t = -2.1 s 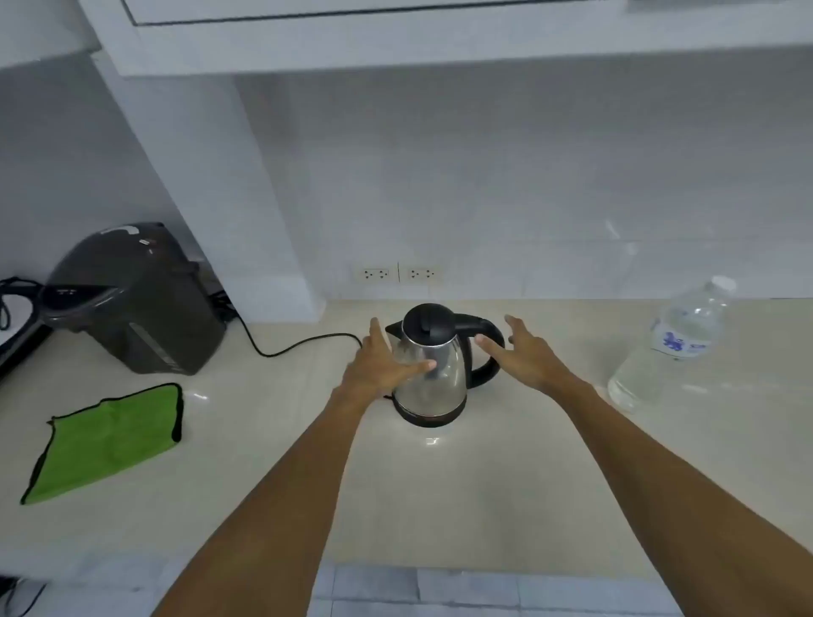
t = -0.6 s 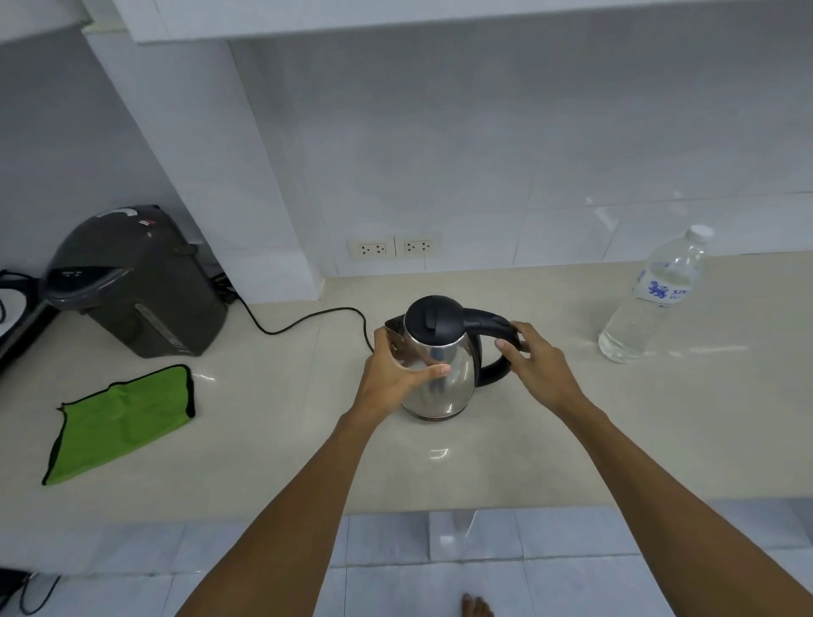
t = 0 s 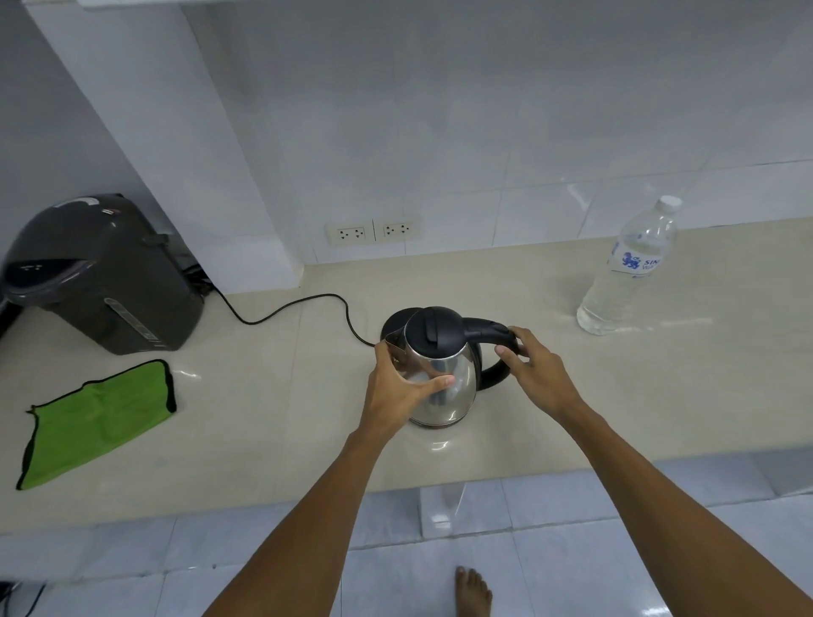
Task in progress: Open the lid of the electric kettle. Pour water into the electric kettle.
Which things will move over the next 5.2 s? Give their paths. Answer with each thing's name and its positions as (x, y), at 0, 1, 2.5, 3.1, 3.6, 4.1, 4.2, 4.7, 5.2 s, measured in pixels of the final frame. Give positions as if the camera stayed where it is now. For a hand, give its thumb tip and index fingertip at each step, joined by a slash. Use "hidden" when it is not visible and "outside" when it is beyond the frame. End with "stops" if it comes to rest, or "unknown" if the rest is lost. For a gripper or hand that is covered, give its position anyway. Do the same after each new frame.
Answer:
steel electric kettle with black lid and handle: (440, 369) (432, 385) (433, 380) (433, 380) (433, 381) (433, 382) (433, 382) (428, 373) (428, 373)
left hand: (452, 380)/(406, 345) (446, 394)/(399, 362) (448, 397)/(398, 360) (448, 396)/(397, 361) (446, 398)/(396, 362) (445, 400)/(398, 365) (444, 401)/(396, 364) (467, 372)/(411, 306) (673, 309)/(600, 235)
right hand: (500, 347)/(502, 332) (411, 342)/(434, 321) (484, 308)/(468, 297) (530, 301)/(500, 312) (529, 313)/(508, 315) (530, 316)/(509, 316) (529, 317)/(508, 317) (554, 321)/(563, 309) (695, 261)/(710, 238)

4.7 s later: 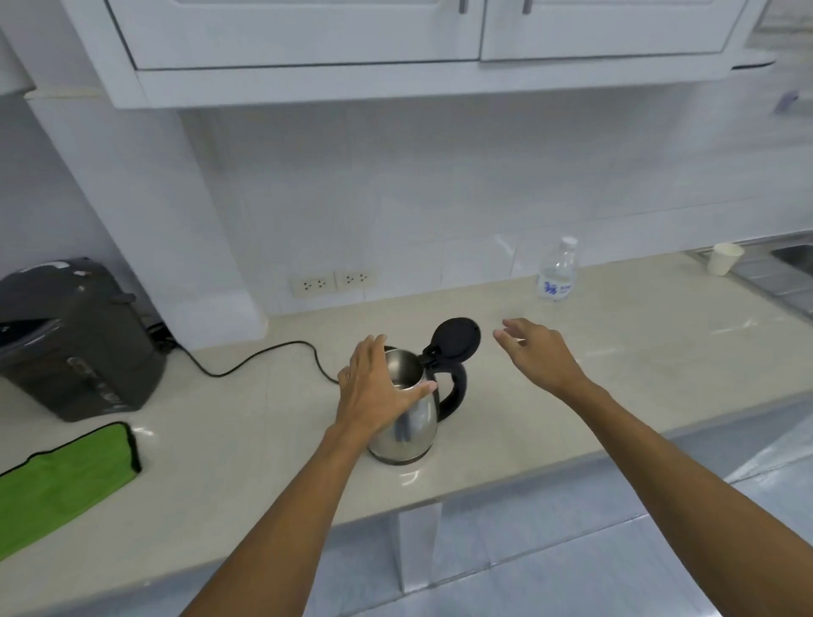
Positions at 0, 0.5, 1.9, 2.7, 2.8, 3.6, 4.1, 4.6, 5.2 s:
clear plastic water bottle: (554, 290) (554, 290) (556, 285) (579, 321) (580, 334) (439, 436) (338, 450) (312, 453) (301, 447)
white bottle cap: (569, 243) (569, 243) (569, 240) (607, 261) (609, 269) (485, 335) (425, 311) (435, 317) (444, 322)
left hand: (434, 379)/(381, 332) (577, 313)/(521, 265) (572, 308)/(539, 294) (581, 352)/(555, 334) (585, 365)/(557, 342) (458, 462)/(438, 409) (360, 463)/(347, 422) (333, 474)/(321, 430) (321, 469)/(308, 427)
right hand: (497, 331)/(503, 324) (586, 278)/(595, 263) (556, 238)/(569, 237) (592, 260)/(610, 259) (597, 272)/(606, 270) (474, 335)/(482, 336) (429, 317)/(416, 317) (436, 327)/(422, 322) (443, 330)/(429, 326)

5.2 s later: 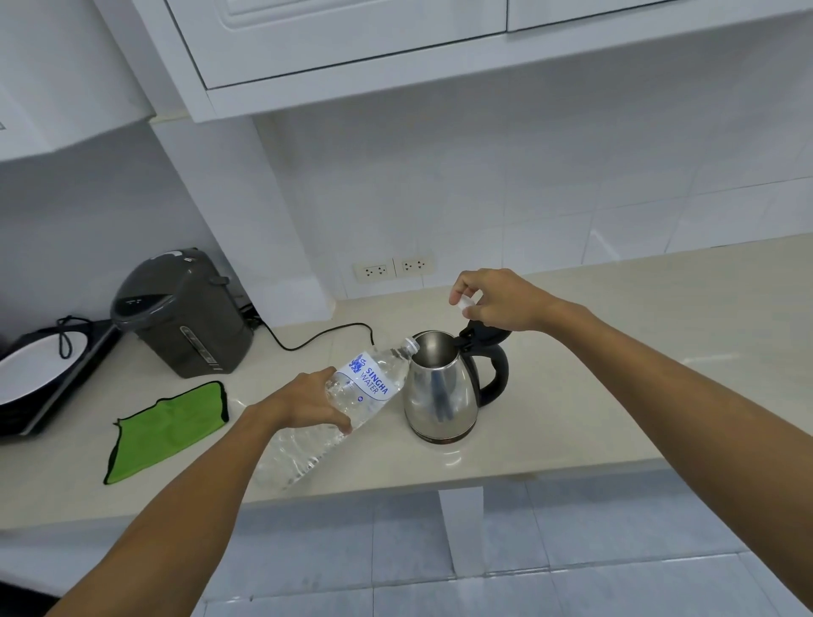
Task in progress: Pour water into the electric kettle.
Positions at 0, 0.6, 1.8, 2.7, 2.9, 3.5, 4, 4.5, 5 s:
clear plastic water bottle: (337, 411) (335, 407) (336, 404) (333, 405) (333, 405) (355, 418) (378, 409) (383, 412) (388, 416)
white bottle cap: (469, 302) (469, 305) (467, 310) (460, 311) (460, 313) (448, 319) (435, 316) stops
left hand: (350, 432)/(345, 394) (348, 427)/(341, 382) (350, 419)/(340, 369) (344, 425)/(337, 386) (347, 423)/(340, 381) (371, 435)/(369, 393) (393, 429)/(389, 383) (399, 432)/(396, 382) (406, 429)/(403, 381)
right hand: (467, 309)/(454, 305) (468, 315)/(455, 310) (468, 318)/(455, 313) (464, 320)/(450, 314) (462, 321)/(450, 316) (448, 325)/(438, 319) (446, 325)/(433, 315) (443, 328)/(433, 317) (438, 302)/(448, 312)

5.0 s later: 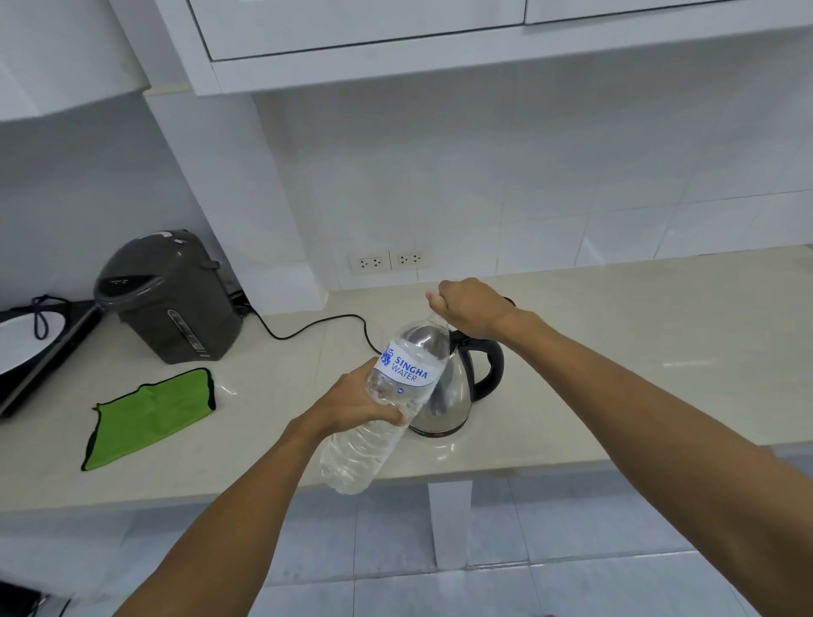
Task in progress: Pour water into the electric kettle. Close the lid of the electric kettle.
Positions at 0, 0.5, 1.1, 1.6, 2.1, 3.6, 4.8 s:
clear plastic water bottle: (386, 407) (401, 400) (466, 387) (603, 344) (617, 303) stops
white bottle cap: (440, 314) (463, 302) (496, 286) (628, 264) (638, 247) stops
left hand: (404, 421)/(401, 373) (413, 420)/(411, 372) (487, 407)/(467, 355) (628, 370)/(592, 334) (634, 326)/(601, 304) (625, 339)/(573, 317) (450, 370)/(418, 340)
right hand: (441, 295)/(451, 305) (476, 313)/(477, 326) (469, 314)/(488, 311) (601, 301)/(606, 279) (621, 276)/(626, 261) (629, 278)/(650, 252) (474, 349)/(505, 305)

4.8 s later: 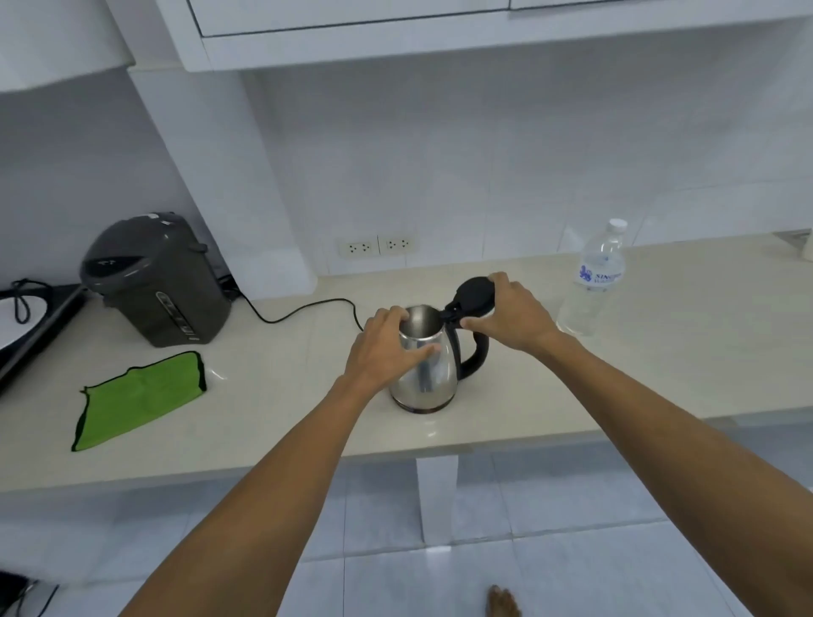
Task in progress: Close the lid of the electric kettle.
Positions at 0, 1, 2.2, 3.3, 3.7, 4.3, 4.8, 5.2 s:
steel electric kettle with black lid and handle: (426, 360) (423, 363) (424, 363) (421, 360) (419, 301) (410, 307) stops
left hand: (438, 346)/(407, 318) (424, 350)/(400, 314) (420, 353)/(397, 318) (422, 345)/(403, 326) (413, 283)/(399, 269) (406, 282)/(393, 267) stops
right hand: (460, 324)/(490, 283) (409, 331)/(403, 292) (423, 320)/(422, 283) (480, 326)/(481, 324) (477, 261)/(480, 262) (460, 265)/(463, 268) (456, 272)/(460, 273) (460, 255)/(460, 273)

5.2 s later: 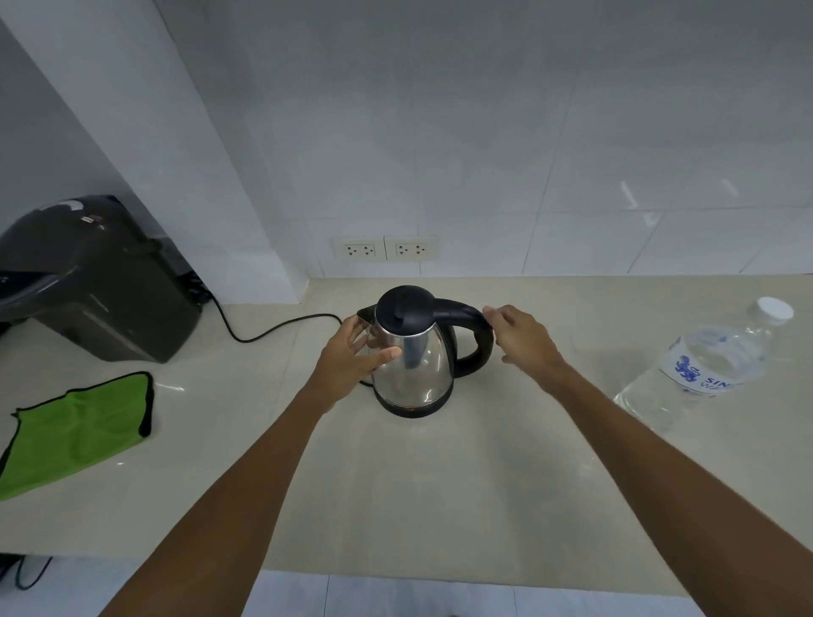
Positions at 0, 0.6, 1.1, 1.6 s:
right hand: (487, 307)/(485, 328) (476, 304)/(478, 319) (468, 302)/(480, 319) (469, 319)/(479, 326)

